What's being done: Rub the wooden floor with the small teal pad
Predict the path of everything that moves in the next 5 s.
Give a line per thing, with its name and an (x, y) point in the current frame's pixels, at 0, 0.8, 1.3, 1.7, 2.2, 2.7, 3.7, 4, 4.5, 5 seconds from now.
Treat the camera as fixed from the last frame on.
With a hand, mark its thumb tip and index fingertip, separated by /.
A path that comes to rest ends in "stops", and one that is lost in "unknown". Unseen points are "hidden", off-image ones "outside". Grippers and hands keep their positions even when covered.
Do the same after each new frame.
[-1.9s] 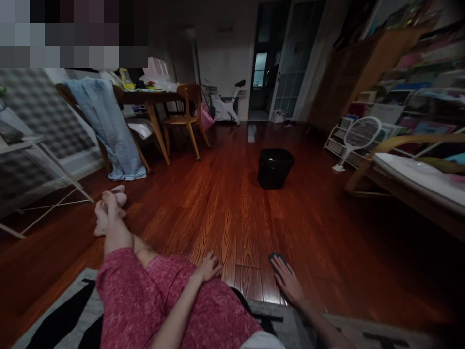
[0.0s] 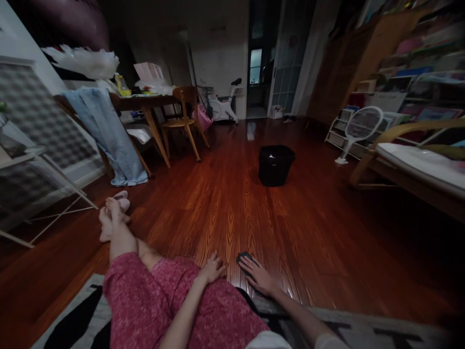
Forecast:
small teal pad: (246, 262) (243, 249) (297, 257) (278, 247) (250, 260) (291, 252) (307, 253) (272, 248) (250, 258) (295, 255)
right hand: (247, 276)/(239, 262) (239, 259)/(236, 246) (290, 262)/(287, 250) (268, 249)/(271, 238) (251, 276)/(243, 261) (277, 252)/(281, 240) (296, 255)/(299, 245) (262, 253)/(264, 241) (250, 273)/(243, 260) (284, 255)/(288, 246)

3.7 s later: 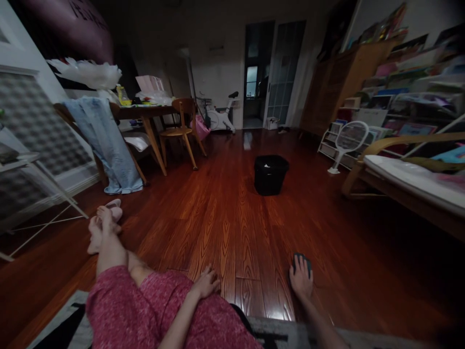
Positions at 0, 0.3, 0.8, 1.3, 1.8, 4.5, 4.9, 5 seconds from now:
small teal pad: (302, 265) (267, 260) (245, 270) (291, 266) (232, 261) (320, 249) (300, 258) (280, 261)
right hand: (292, 266)/(294, 255) (257, 264)/(259, 252) (245, 287)/(237, 272) (279, 267)/(284, 257) (227, 274)/(224, 259) (310, 245)/(314, 238) (288, 259)/(290, 245) (270, 266)/(270, 250)

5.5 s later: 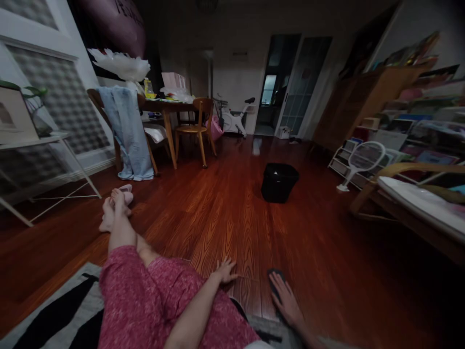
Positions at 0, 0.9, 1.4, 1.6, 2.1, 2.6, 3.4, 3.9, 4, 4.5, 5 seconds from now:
small teal pad: (277, 281) (250, 261) (268, 280) (237, 271) (295, 280) (232, 265) (250, 273) (228, 264) (233, 276) (233, 253) (261, 272)
left hand: (233, 269)/(232, 258) (223, 276)/(222, 257) stops
right hand: (273, 292)/(269, 275) (247, 272)/(243, 259) (257, 288)/(259, 273) (234, 285)/(230, 270) (284, 281)/(288, 270) (230, 278)/(225, 263) (241, 283)/(241, 268) (223, 282)/(219, 266) (229, 292)/(224, 275) (227, 263)/(225, 249) (257, 285)/(253, 269)

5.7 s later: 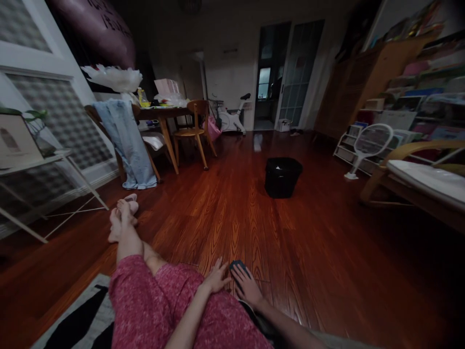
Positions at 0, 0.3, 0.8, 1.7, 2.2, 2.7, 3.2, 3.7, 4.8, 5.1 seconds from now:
small teal pad: (238, 269) (259, 252) (272, 279) (255, 270) (249, 268) (243, 254) (245, 275) (235, 247) (239, 263) (246, 277)
right hand: (236, 287)/(230, 270) (254, 262)/(251, 249) (264, 288)/(263, 272) (247, 281)/(244, 265) (241, 283)/(240, 266) (236, 266)/(235, 252) (239, 294)/(236, 274) (228, 258)/(227, 245) (233, 275)/(230, 261) (240, 293)/(237, 275)

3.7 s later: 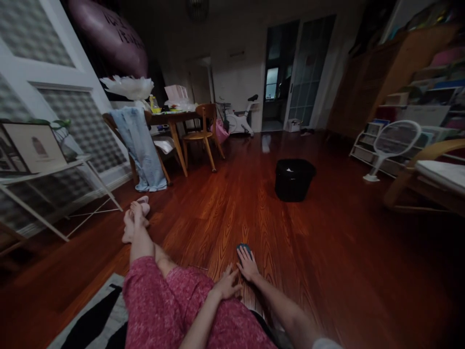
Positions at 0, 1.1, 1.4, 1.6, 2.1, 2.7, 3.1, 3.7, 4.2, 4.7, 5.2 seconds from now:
small teal pad: (244, 252) (250, 270) (257, 285) (252, 268) (262, 282) (270, 256) (283, 292) (274, 263) (297, 280) (290, 273) (304, 268)
right hand: (237, 263)/(236, 250) (243, 282)/(240, 267) (251, 302)/(247, 282) (246, 282)/(242, 266) (258, 300)/(253, 281) (263, 264)/(262, 252) (277, 306)/(272, 287) (266, 270)/(266, 257) (289, 289)/(286, 273) (281, 279)/(282, 266) (292, 270)/(295, 260)

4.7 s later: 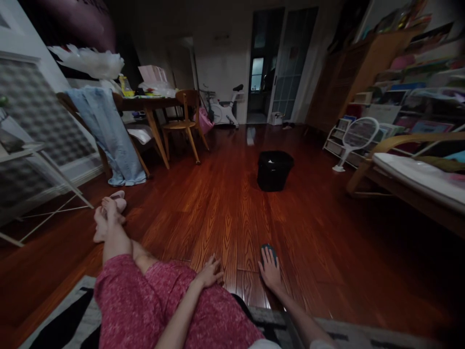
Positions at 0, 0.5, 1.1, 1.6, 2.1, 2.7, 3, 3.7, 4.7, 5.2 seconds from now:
small teal pad: (269, 255) (280, 250) (273, 272) (287, 252) (273, 265) (286, 265) (287, 267) (268, 270) (250, 261) (248, 256)
right hand: (260, 261)/(262, 249) (271, 252)/(274, 243) (266, 284)/(265, 268) (275, 252)/(281, 244) (262, 269)/(266, 257) (275, 271)/(279, 260) (278, 271)/(281, 259) (257, 280)/(261, 265) (242, 269)/(241, 255) (240, 266)/(240, 253)

